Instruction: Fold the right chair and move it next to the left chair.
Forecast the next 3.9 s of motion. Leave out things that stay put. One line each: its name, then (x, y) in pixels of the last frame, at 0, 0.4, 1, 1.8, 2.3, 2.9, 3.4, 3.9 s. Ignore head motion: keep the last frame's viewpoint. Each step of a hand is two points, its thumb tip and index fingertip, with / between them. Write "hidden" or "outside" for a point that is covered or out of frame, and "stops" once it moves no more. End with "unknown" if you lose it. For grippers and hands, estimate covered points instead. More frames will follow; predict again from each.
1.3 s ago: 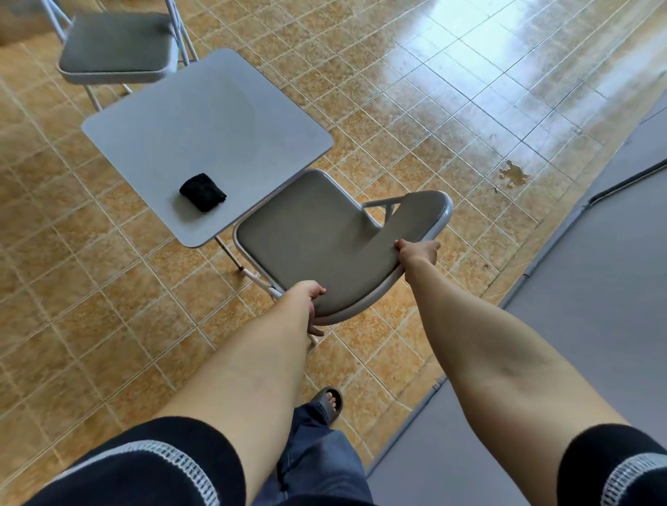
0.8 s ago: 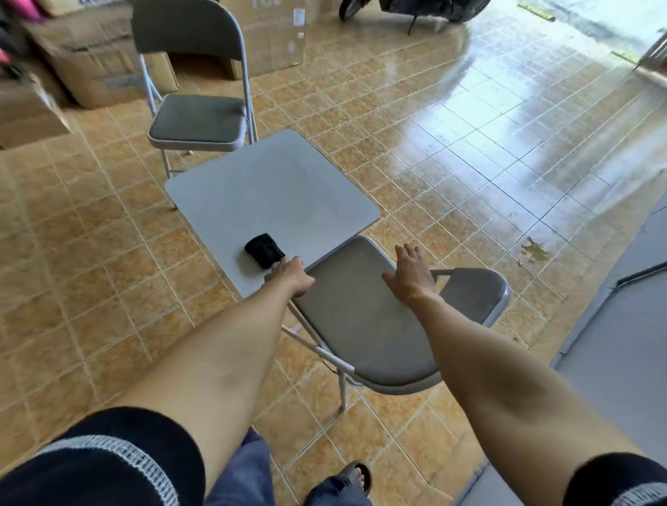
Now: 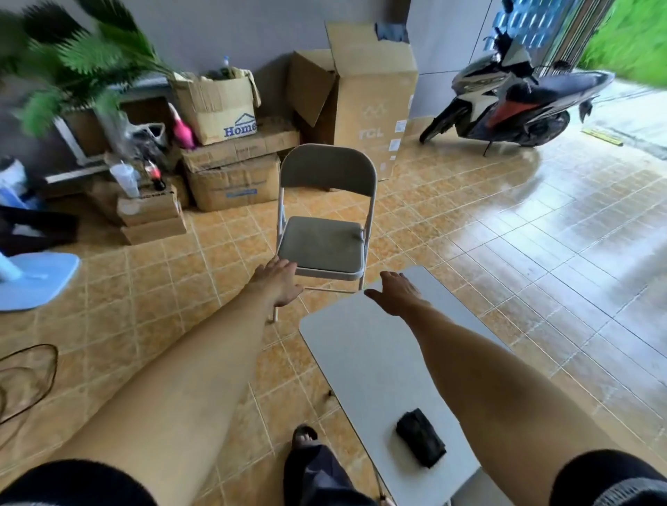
gray folding chair: (324, 227) (324, 227) (324, 227) (324, 227) (328, 231) (327, 234) (329, 245) (329, 259)
left hand: (301, 280)/(291, 262) (252, 187)/(246, 174) (247, 132)/(251, 128) (311, 130)/(318, 130) (316, 145)/(330, 149) (317, 149)/(331, 153) (314, 157)/(331, 159) (306, 173)/(325, 172)
right hand: (364, 286)/(380, 277) (302, 197)/(318, 197) (281, 149)/(287, 163) (300, 159)/(295, 160) (294, 161)/(288, 174) (294, 164)/(290, 174) (285, 188)/(281, 188) (278, 211)/(273, 207)

